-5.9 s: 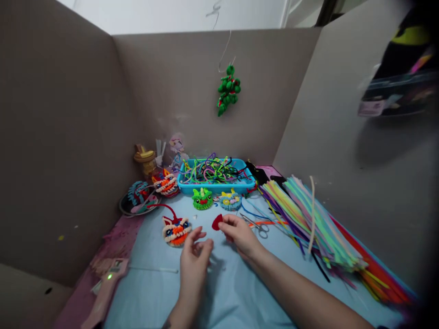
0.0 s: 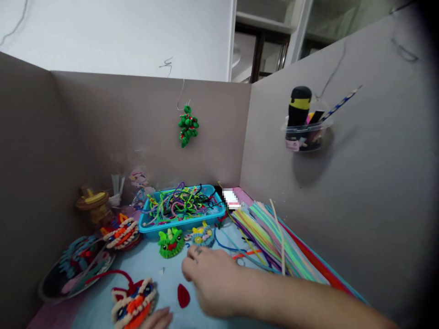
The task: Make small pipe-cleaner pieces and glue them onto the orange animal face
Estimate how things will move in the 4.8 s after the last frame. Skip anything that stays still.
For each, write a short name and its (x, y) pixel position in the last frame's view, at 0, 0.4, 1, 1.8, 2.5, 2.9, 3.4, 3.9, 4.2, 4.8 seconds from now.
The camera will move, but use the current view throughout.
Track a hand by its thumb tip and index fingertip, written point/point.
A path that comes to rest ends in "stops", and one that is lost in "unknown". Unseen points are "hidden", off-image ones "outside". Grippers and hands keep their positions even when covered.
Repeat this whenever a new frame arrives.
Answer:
right hand: (195, 289)/(189, 275) outside/(174, 288) (192, 313)/(185, 295) (192, 317)/(184, 297) (193, 317)/(184, 297) (193, 316)/(184, 294) (193, 316)/(183, 296) (192, 316)/(184, 292) (192, 316)/(185, 300) (193, 313)/(186, 294)

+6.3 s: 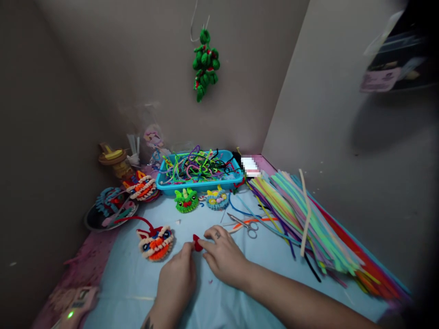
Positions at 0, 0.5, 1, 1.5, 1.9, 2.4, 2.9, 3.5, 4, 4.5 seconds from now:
left hand: (189, 258)/(194, 248) (188, 255)/(193, 247) (189, 258)/(194, 252) (184, 259)/(196, 242) (186, 258)/(197, 242) (195, 260)/(207, 255) (191, 266)/(208, 259) (189, 255)/(191, 247) (189, 258)/(194, 246) (186, 255)/(189, 246)
right hand: (206, 254)/(198, 243) (206, 255)/(199, 242) (204, 256)/(197, 242) (207, 255)/(197, 243) (207, 254)/(197, 244) (206, 255)/(203, 256) (210, 258)/(210, 266) (214, 246)/(203, 241) (208, 254)/(197, 244) (221, 245)/(207, 237)

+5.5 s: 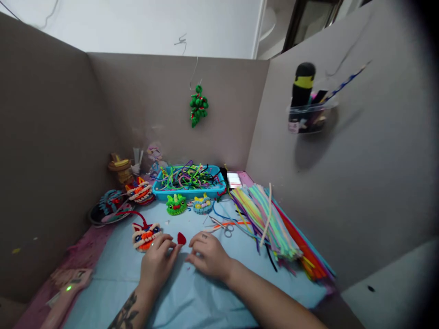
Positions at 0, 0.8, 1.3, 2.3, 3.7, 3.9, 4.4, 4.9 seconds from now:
cream pipe cleaner: (269, 214) (269, 214) (230, 226) (174, 216) (200, 226) (198, 230) (203, 230) (202, 229)
left hand: (177, 247)/(175, 249) (180, 250)/(178, 255) (194, 243)/(194, 242) (201, 255)/(207, 246) (194, 238)/(193, 246) (196, 241)/(192, 248) (201, 240)/(195, 249) (199, 242)/(197, 248)
right hand: (187, 259)/(189, 260) (258, 224)/(261, 215) (243, 249)/(230, 238) (222, 264)/(219, 268) (196, 228)/(192, 224) (195, 227)/(194, 232) (201, 226)/(199, 230) (197, 229)/(198, 232)

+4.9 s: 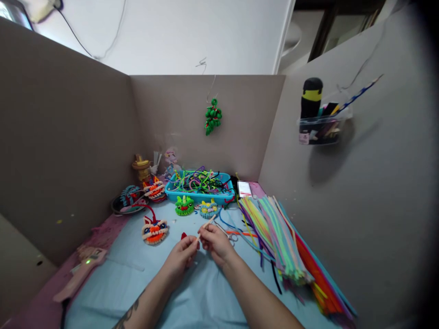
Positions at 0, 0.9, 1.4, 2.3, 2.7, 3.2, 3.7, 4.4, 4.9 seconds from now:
cream pipe cleaner: (204, 229) (204, 229) (202, 232) (189, 226) (191, 226) (171, 222) (162, 226) (174, 237) (183, 230)
left hand: (199, 241)/(198, 248) (198, 241)/(195, 248) (196, 241)/(193, 249) (198, 235)/(194, 225) (193, 233)/(191, 226) (175, 222)/(174, 217) (172, 228)/(172, 226) (185, 230)/(188, 229) (179, 231)/(181, 227)
right hand: (199, 229)/(200, 233) (199, 231)/(200, 234) (201, 229)/(203, 234) (199, 229)/(194, 229) (193, 236)/(196, 242) (203, 215)/(204, 218) (192, 211)/(192, 217) (194, 235)/(193, 230) (199, 230)/(200, 233)

